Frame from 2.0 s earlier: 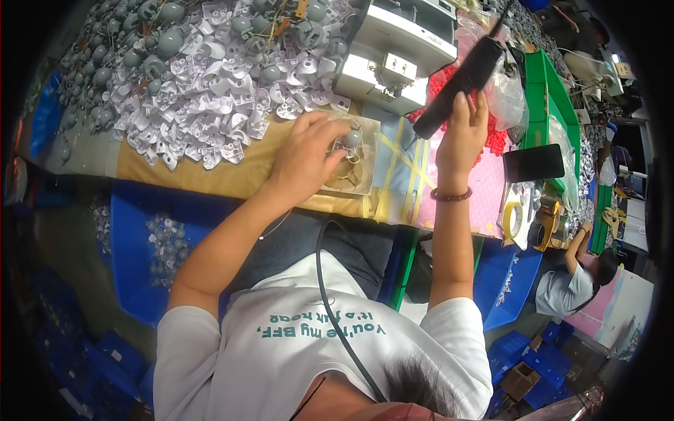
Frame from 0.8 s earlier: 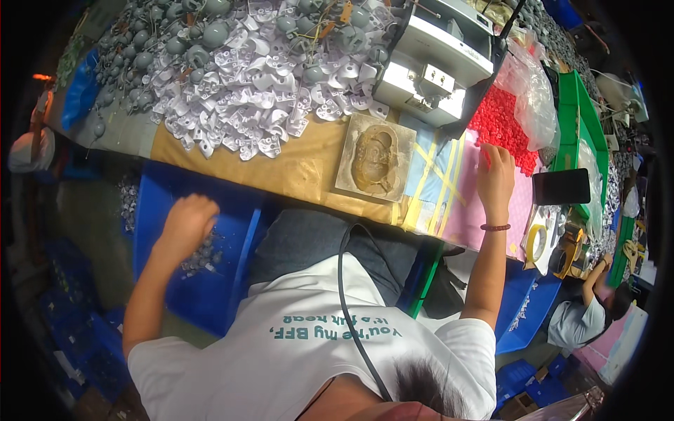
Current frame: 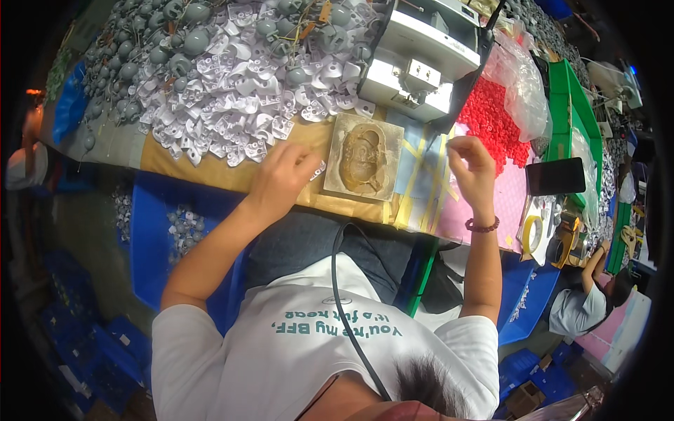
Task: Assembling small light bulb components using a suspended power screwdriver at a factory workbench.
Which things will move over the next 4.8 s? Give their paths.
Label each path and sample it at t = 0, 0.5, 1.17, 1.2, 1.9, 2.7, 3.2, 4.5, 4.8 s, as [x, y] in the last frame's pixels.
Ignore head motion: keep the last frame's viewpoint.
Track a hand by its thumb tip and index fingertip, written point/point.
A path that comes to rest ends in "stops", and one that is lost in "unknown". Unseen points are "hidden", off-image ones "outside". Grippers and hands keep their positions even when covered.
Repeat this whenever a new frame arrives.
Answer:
white plastic bracket: [317, 171] [336, 162] [362, 152] [363, 151] stops
small red plastic piece: [449, 144] [398, 153] [372, 147] [371, 145] [364, 150] [364, 150] hidden hidden hidden
gray ball with wires: hidden hidden hidden hidden outside [331, 182] [341, 181] [377, 142] [372, 139]
left hand: [313, 171]/[314, 164] [324, 169]/[331, 158] [360, 160]/[366, 140] [361, 158]/[366, 137] outside [348, 189]/[350, 167] [345, 183]/[351, 168] [348, 173]/[361, 155] [352, 167]/[359, 152]
right hand: [450, 152]/[451, 147] [403, 160]/[403, 152] [383, 155]/[387, 149] [380, 157]/[384, 149] [392, 144]/[394, 125] [382, 174]/[377, 162] [377, 173]/[368, 155] [375, 154]/[377, 130] [373, 150]/[380, 125]

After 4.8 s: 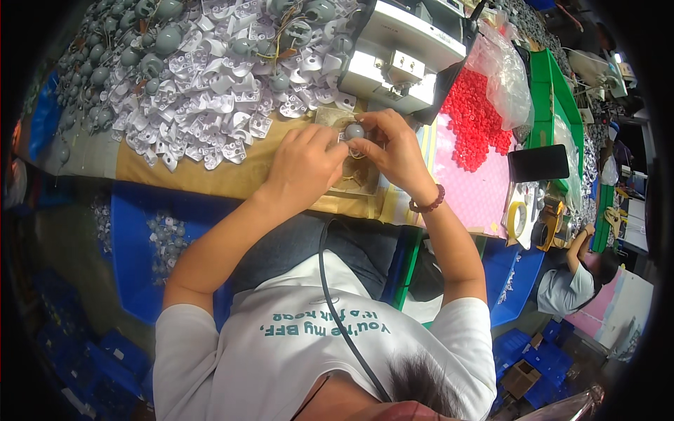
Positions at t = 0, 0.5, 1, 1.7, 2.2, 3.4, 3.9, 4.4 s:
black power screwdriver: [448, 76] [451, 73] [525, 59] [459, 63] [458, 83] [464, 94] [442, 95] [458, 90]
left hand: [334, 163]/[341, 147] [346, 151]/[351, 130] stops
right hand: [354, 144]/[361, 119] [449, 72]/[465, 65] [481, 31]/[507, 21] [387, 71]/[407, 71] [379, 90]/[401, 75] [384, 102]/[436, 44] [368, 110]/[414, 53] [383, 97]/[436, 42]

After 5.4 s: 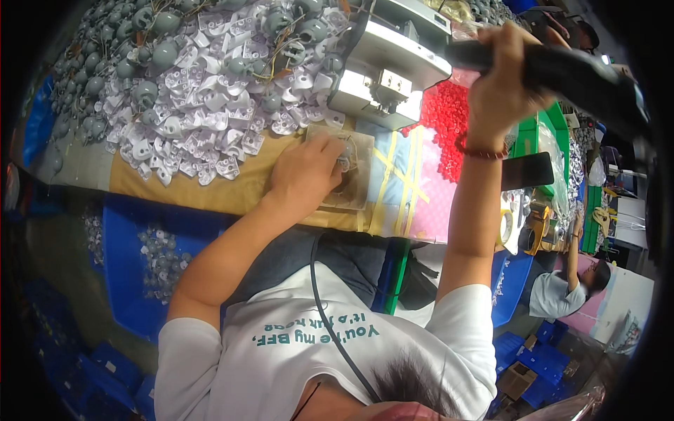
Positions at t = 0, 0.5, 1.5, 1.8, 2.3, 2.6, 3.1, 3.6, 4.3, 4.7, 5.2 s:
black power screwdriver: [548, 69] [443, 35] [436, 139] [430, 136] [417, 121] [465, 108] [437, 85] stops
gray ball with wires: [344, 156] [344, 156] hidden hidden hidden [347, 153] [343, 155] [304, 183] hidden hidden hidden
small red plastic piece: hidden hidden hidden hidden hidden hidden hidden hidden hidden [425, 145] [389, 167]
left hand: [337, 169]/[340, 149] [337, 169]/[341, 148] [337, 168]/[340, 150] [335, 167]/[339, 146] [335, 167]/[337, 141] [337, 169]/[335, 148] [336, 171]/[336, 151] [288, 204]/[291, 177] [324, 127]/[338, 118] [330, 132]/[329, 132] [330, 188]/[336, 178]
right hand: [505, 31]/[536, 30] [399, 45]/[406, 49] [354, 143]/[385, 111] [348, 146]/[379, 115] [361, 136]/[382, 116] [459, 113]/[465, 107] [354, 136]/[354, 134] [385, 152]/[378, 140] [434, 144]/[433, 138] [420, 155]/[420, 146] [383, 176]/[384, 169]

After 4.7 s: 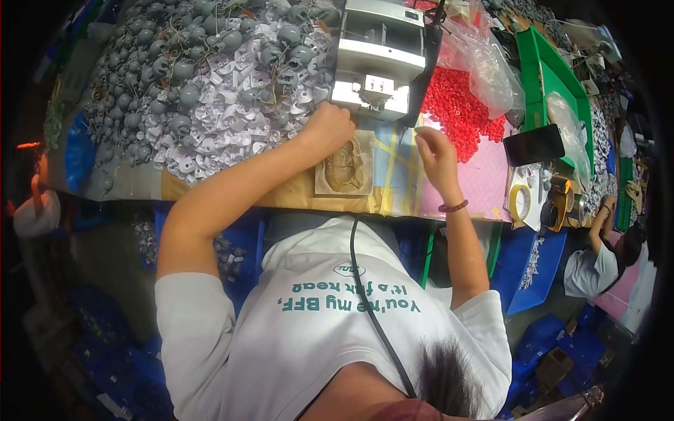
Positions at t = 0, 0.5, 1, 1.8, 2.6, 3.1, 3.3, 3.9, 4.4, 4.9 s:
small red plastic piece: [417, 133] [384, 156] hidden hidden [333, 157] [333, 157] [333, 157] hidden hidden hidden
gray ball with wires: hidden hidden hidden [248, 12] [266, 66] [275, 93] [317, 173] [331, 189] [379, 133] [381, 136]
left hand: [337, 130]/[337, 131] [340, 178]/[343, 169] [325, 156]/[315, 138] [240, 27]/[240, 26] [258, 60]/[264, 46] [303, 107]/[280, 47] [333, 177]/[324, 152] [336, 193]/[336, 177] [330, 178]/[340, 156] [331, 176]/[342, 156]
right hand: [418, 141]/[418, 132] [384, 164]/[385, 157] [349, 163]/[348, 156] [351, 169]/[346, 157] [262, 57]/[259, 42] [310, 67]/[293, 49] [353, 162]/[345, 153] [354, 174]/[345, 158] [380, 160]/[372, 142] [377, 149]/[387, 137]

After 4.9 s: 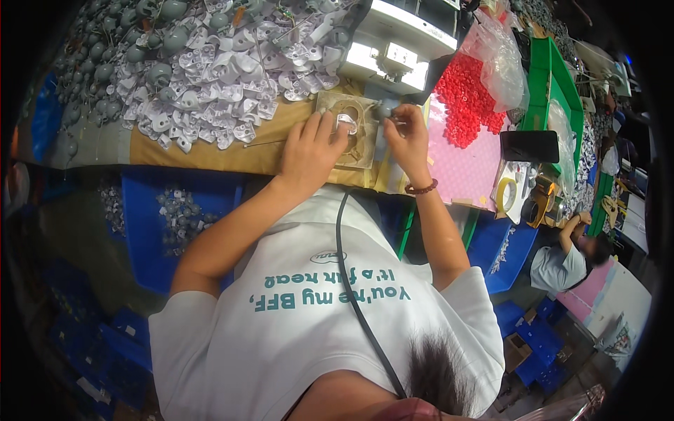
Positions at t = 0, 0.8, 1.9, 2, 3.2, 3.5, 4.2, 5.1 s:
black power screwdriver: [444, 61] [444, 61] [507, 76] [519, 86] [438, 95] [436, 129] [473, 83] [452, 64]
gray ball with wires: [388, 109] [359, 118] [350, 121] [352, 122] hidden hidden [351, 114] [342, 139]
left hand: [330, 145]/[345, 126] [330, 147]/[340, 132] [344, 132]/[349, 115] [343, 133]/[348, 116] [343, 131]/[347, 114] [342, 132]/[348, 115] [345, 131]/[347, 110] [333, 153]/[337, 131]
right hand: [381, 122]/[394, 111] [362, 126]/[364, 101] [466, 61]/[494, 53] [474, 61]/[510, 52] [369, 98]/[413, 55] [369, 110]/[382, 98] [450, 74]/[469, 72] [407, 95]/[396, 88]

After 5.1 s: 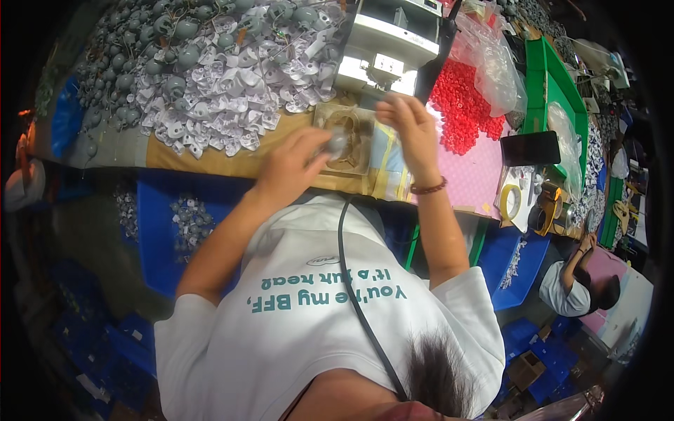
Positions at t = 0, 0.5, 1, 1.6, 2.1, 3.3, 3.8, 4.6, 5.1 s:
white plastic bracket: hidden hidden [329, 90] [344, 134] stops
small red plastic piece: hidden hidden [441, 110] [352, 131] [339, 132] [341, 133] [341, 133] hidden hidden
gray ball with wires: hidden hidden hidden hidden hidden [310, 188] [311, 176] [321, 165] [385, 119]
left hand: [328, 158]/[331, 137] [297, 128]/[308, 115] [316, 104]/[324, 96] [341, 144]/[343, 123] [269, 45]/[261, 29] [343, 158]/[347, 137] [321, 151]/[321, 149] [325, 167]/[327, 154] [331, 160]/[345, 135]
right hand: [397, 102]/[387, 97] [447, 123]/[445, 118] [445, 120]/[444, 112] [357, 141]/[357, 131] [347, 148]/[344, 138] [362, 143]/[360, 135] [353, 148]/[346, 136] [353, 155]/[352, 145] [398, 141]/[392, 122]

